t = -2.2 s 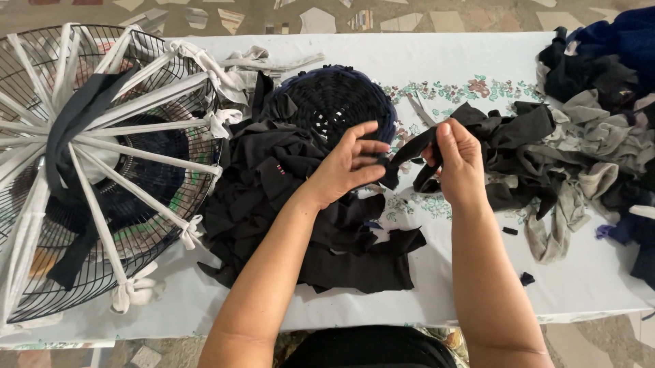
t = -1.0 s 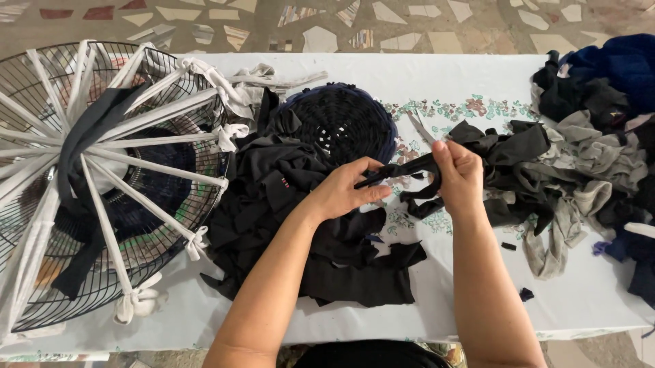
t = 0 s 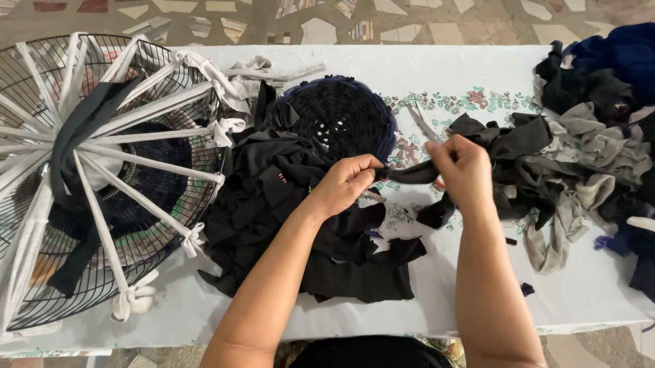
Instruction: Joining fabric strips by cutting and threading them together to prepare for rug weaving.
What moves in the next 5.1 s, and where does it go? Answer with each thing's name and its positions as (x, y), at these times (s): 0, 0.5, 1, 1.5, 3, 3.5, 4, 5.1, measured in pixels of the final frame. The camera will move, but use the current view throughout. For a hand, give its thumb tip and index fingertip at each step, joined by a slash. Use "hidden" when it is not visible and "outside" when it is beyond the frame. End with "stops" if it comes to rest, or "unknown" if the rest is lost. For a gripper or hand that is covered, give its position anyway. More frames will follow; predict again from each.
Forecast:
black fabric strip: (411, 174) (403, 162) (407, 161) (406, 158) (283, 189) hidden hidden hidden
black fabric strip: (514, 204) (514, 204) (514, 204) (514, 204) (514, 204) (514, 204) (409, 196) (286, 168)
left hand: (374, 174)/(381, 182) (370, 170)/(375, 158) (381, 173)/(375, 184) (361, 158)/(360, 168) (186, 39)/(189, 33) (321, 144)/(308, 134) (405, 214)/(408, 155) (90, 79)/(84, 78)
right hand: (436, 137)/(444, 158) (422, 151)/(422, 167) (424, 146)/(429, 165) (425, 144)/(432, 167) (332, 245)/(348, 237) (393, 248)/(395, 217) (421, 204)/(423, 193) (455, 212)/(451, 194)

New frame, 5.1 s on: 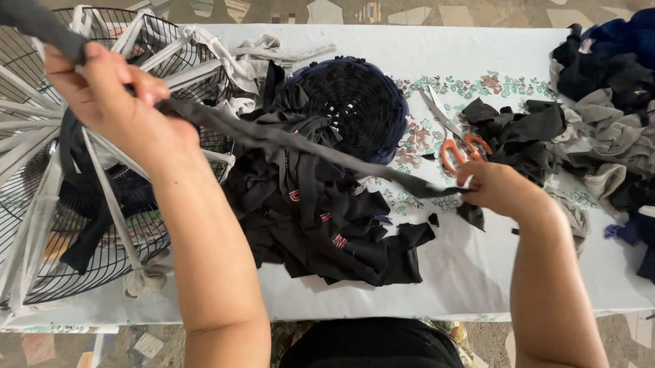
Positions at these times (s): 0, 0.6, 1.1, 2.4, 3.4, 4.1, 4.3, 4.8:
orange-handled scissors: (452, 135) (450, 133) (434, 119) stops
black fabric strip: (302, 145) (387, 191) (394, 194) (401, 198) (401, 198) (401, 198) (401, 198) hidden
dark gray fabric strip: (491, 123) (491, 123) (491, 123) (429, 99) (420, 136) (385, 129) (394, 181) (301, 133)
left hand: (93, 51)/(86, 50) (339, 92)/(337, 83) (358, 120)/(358, 118) (245, 77)/(261, 101) (336, 139)/(328, 146) (214, 78)/(241, 87) (332, 97)/(333, 91) (205, 73)/(238, 66)
right hand: (463, 199)/(460, 181) (442, 167)/(469, 139) (472, 127)/(511, 94) (632, 88)/(615, 98) (531, 117)/(534, 118) (516, 136)/(521, 136) (466, 141)/(463, 136) (392, 208)/(399, 196)

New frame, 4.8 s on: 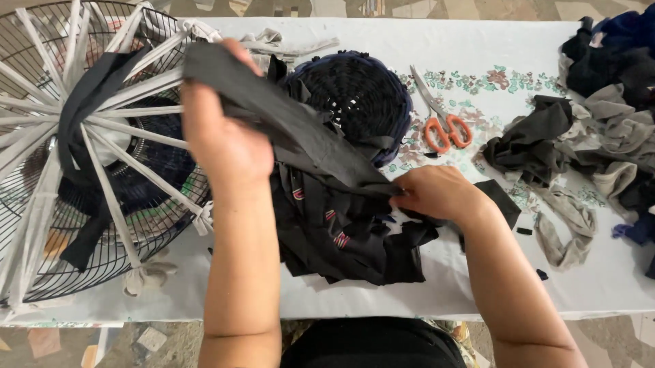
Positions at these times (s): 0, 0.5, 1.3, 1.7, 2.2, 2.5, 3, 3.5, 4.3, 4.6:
dark gray fabric strip: (302, 133) (354, 106) (438, 110) (381, 129) (362, 162) hidden hidden hidden hidden hidden
dark gray fabric strip: (527, 138) (527, 138) (527, 138) (527, 138) (519, 134) (440, 114) (368, 144) (387, 130) (365, 102) (327, 128)
left hand: (205, 73)/(239, 65) (308, 104)/(309, 77) (375, 140)/(357, 89) (351, 102)/(351, 109) (343, 103)/(331, 84) (389, 93)/(404, 101) (363, 105)/(366, 103) (375, 114)/(384, 95) (341, 85)/(353, 86) (273, 75)/(285, 49)
right hand: (394, 208)/(401, 196) (399, 114)/(398, 94) (461, 77)/(453, 80) (436, 127)/(450, 114) (533, 126)/(531, 124) (422, 133)/(407, 126) (388, 163)/(409, 109) (396, 160)/(390, 142) (424, 145)/(419, 133) (383, 191)/(376, 165)

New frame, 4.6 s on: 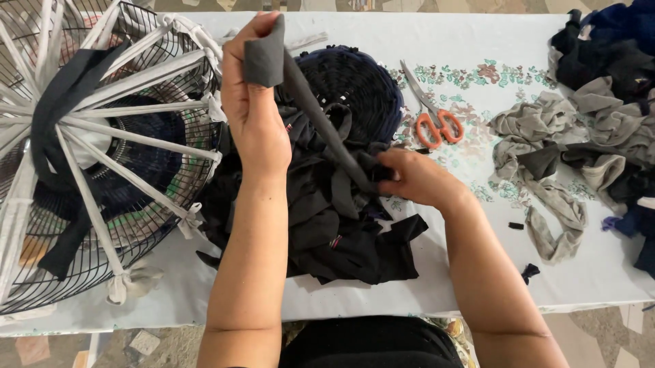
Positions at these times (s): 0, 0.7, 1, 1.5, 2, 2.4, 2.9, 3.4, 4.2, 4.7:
dark gray fabric strip: (319, 121) (422, 118) (428, 153) (319, 98) (310, 137) (307, 137) hidden hidden hidden hidden
dark gray fabric strip: (542, 160) (542, 160) (542, 160) (542, 160) (542, 160) (546, 151) (379, 128) (291, 94) (392, 161) (368, 140)
left hand: (261, 65)/(273, 37) (259, 58)/(271, 59) (296, 72)/(312, 60) (309, 106)/(302, 63) (286, 152)/(285, 134) (297, 128)/(275, 87) (371, 106)/(377, 97) (141, 54)/(163, 48) (399, 160)/(400, 109) (371, 110)/(364, 111)
right hand: (377, 184)/(370, 158) (639, 107)/(628, 101) (610, 98)/(577, 99) (417, 116)/(416, 102) (433, 144)/(440, 127) (541, 162)/(549, 146) (381, 136)/(405, 94) (450, 140)/(444, 141) (399, 149)/(405, 150) (376, 166)/(375, 134)

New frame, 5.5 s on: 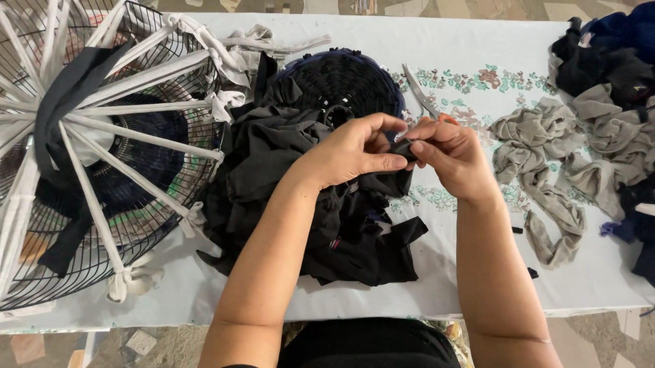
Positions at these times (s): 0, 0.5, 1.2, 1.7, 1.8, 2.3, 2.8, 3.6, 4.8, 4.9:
orange-handled scissors: (429, 106) (429, 106) (429, 106) (429, 106) (429, 106) (430, 116) (430, 113) (394, 145) stops
dark gray fabric strip: (401, 149) (394, 141) (403, 135) (401, 133) (401, 134) (358, 105) (346, 88) (363, 99) (354, 92) (354, 92)
left hand: (404, 166)/(403, 126) (398, 154)/(400, 128) (403, 147)/(397, 142) (401, 143)/(389, 136) (399, 142)/(391, 119) (364, 107)/(358, 108) (350, 92)/(350, 91) (364, 103)/(361, 101) (353, 97)/(354, 101) (353, 97)/(353, 101)
right hand: (414, 146)/(408, 141) (412, 142)/(416, 137) (435, 124)/(425, 111) (410, 141)/(423, 114) (409, 141)/(423, 117) (430, 140)/(450, 137) (428, 139)/(420, 131) (405, 177)/(404, 185) (406, 175)/(417, 188) (406, 177)/(415, 187)

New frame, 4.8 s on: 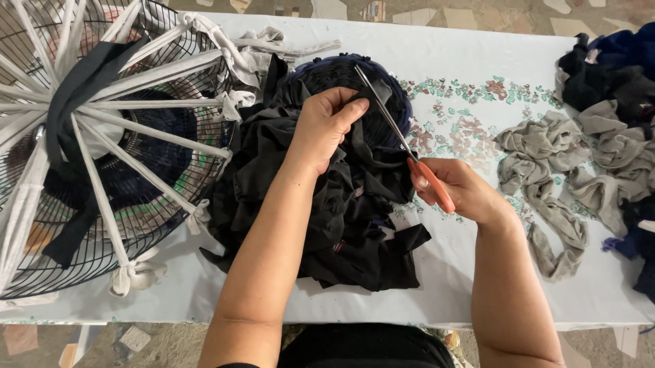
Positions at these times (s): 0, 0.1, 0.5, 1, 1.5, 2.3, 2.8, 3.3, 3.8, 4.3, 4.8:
orange-handled scissors: (406, 149) (406, 149) (413, 152) (404, 150) (407, 156) (406, 149) (469, 133) (451, 149) stops
black fabric strip: hidden hidden hidden hidden hidden hidden hidden (392, 162) (423, 144) (436, 102) (415, 152)
dark gray fabric strip: (374, 96) (373, 96) (363, 94) (371, 102) (374, 100) (370, 98) (342, 89) (349, 101) hidden hidden hidden
left hand: (365, 102)/(365, 106) (365, 102)/(364, 106) (363, 97)/(362, 99) (376, 106)/(371, 102) (371, 102)/(370, 107) (370, 104)/(367, 107) (341, 81)/(345, 79) (341, 89)/(339, 87) (412, 167)/(417, 142) (349, 96)/(344, 112) (321, 86)/(334, 51)
right hand: (414, 181)/(423, 194) (414, 182)/(422, 193) (414, 180)/(407, 186) (406, 181)/(414, 191) (412, 193)/(407, 190) (411, 179)/(420, 195) (464, 150)/(480, 164) (388, 156)/(400, 139) (459, 134)/(454, 134) (535, 114)/(527, 121) (489, 120)/(486, 120)

